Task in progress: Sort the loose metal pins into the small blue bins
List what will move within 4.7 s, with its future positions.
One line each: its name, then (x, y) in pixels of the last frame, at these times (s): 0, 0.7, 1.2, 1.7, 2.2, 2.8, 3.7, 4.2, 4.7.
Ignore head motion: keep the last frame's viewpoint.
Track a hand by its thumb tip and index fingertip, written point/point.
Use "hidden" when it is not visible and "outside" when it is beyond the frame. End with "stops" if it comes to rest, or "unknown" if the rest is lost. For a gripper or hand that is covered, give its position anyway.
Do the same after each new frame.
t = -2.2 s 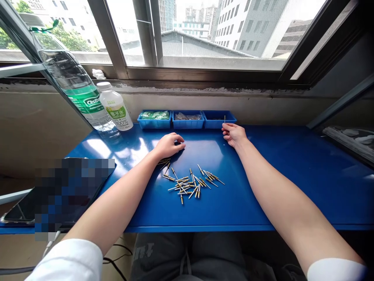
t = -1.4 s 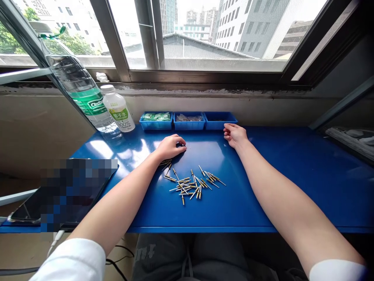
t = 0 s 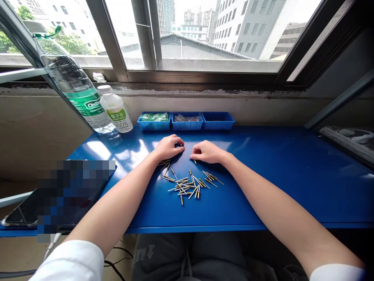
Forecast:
metal pin: (195, 161) (191, 158) (188, 152) (188, 150) (187, 148) (187, 147) (219, 118) (224, 121) hidden
right hand: (190, 158)/(195, 159) (194, 156)/(188, 155) (191, 151)/(190, 153) (190, 149)/(191, 149) (190, 150)/(190, 150) (191, 150)/(191, 151) (221, 123)/(222, 125) (225, 123)/(227, 125) (219, 123)/(222, 127)

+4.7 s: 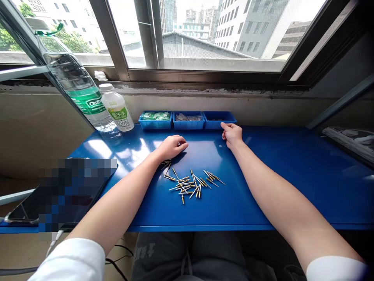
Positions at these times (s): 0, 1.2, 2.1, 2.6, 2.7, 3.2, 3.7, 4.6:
metal pin: (192, 175) (193, 175) (188, 150) (187, 151) (187, 150) (188, 150) (190, 146) (226, 121)
right hand: (221, 123)/(224, 126) (195, 172)/(189, 174) (189, 152)/(191, 152) (189, 148)/(186, 149) (188, 147)/(186, 147) (187, 145)/(187, 144) (192, 146)/(190, 147) (224, 120)/(228, 125)

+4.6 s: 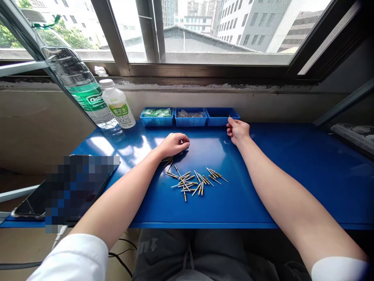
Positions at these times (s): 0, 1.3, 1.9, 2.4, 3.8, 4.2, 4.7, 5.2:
metal pin: (230, 118) (229, 130) (227, 131) hidden hidden hidden hidden hidden
pile of metal pins: (193, 181) (193, 181) (193, 181) (193, 181) (193, 181) (193, 181) (193, 181) (188, 175)
left hand: (189, 144)/(190, 144) (190, 146)/(190, 145) (190, 146)/(190, 145) (190, 146)/(189, 146) (190, 146)/(189, 146) (190, 147)/(190, 146) (184, 133)/(185, 134) (184, 132)/(184, 133)
right hand: (228, 116)/(231, 122) (239, 122)/(235, 120) (229, 134)/(225, 132) (223, 127)/(223, 127) (228, 122)/(228, 122) (203, 147)/(206, 149) (185, 199)/(166, 158) (170, 175)/(166, 156)

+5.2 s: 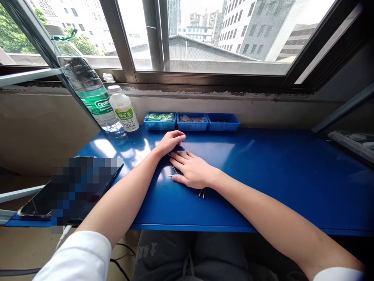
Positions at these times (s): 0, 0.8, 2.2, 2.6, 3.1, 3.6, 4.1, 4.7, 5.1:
metal pin: hidden hidden hidden hidden (196, 142) (194, 142) (216, 119) (231, 123) hidden
pile of metal pins: (190, 178) (193, 159) (193, 153) stops
left hand: (186, 136)/(186, 137) (231, 191)/(238, 176) (179, 137)/(183, 136) (189, 143)/(191, 140) (195, 145)/(195, 141) (194, 142)/(194, 143) (192, 142)/(190, 135) (193, 144)/(191, 141) (193, 144)/(192, 142)
right hand: (172, 178)/(168, 160) (217, 124)/(209, 129) (202, 147)/(199, 147) (209, 138)/(203, 137) (198, 141)/(195, 140) (197, 141)/(195, 142) (216, 126)/(215, 128) (231, 124)/(231, 126) (227, 124)/(228, 120)

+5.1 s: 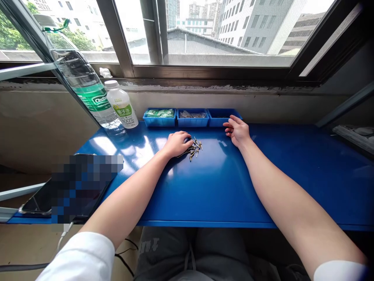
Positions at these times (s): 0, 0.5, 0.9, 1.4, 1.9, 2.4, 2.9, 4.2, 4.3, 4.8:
metal pin: hidden hidden hidden hidden (194, 139) (193, 137) (195, 137) (228, 115) (228, 116) hidden
left hand: (193, 140)/(192, 138) (194, 142)/(195, 139) (193, 143)/(195, 141) (193, 143)/(195, 142) (195, 141)/(195, 142) (196, 140)/(194, 144) (199, 139)/(200, 136) (189, 136)/(188, 134) (190, 137)/(189, 135) (191, 139)/(189, 137)
right hand: (228, 119)/(230, 115) (200, 138)/(198, 134) (195, 143)/(194, 142) (197, 144)/(195, 144) (195, 139)/(195, 138) (194, 138)/(195, 135) (198, 137)/(196, 140) (227, 119)/(229, 121) (227, 119)/(230, 122) (225, 118)/(226, 119)

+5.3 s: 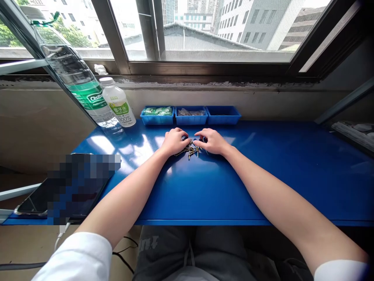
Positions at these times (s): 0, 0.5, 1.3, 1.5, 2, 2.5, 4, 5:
right hand: (194, 142)/(194, 137) (192, 145)/(191, 145) (194, 138)/(196, 142) (195, 135)/(200, 142) (196, 135)/(197, 139) (197, 139)/(197, 140) unknown

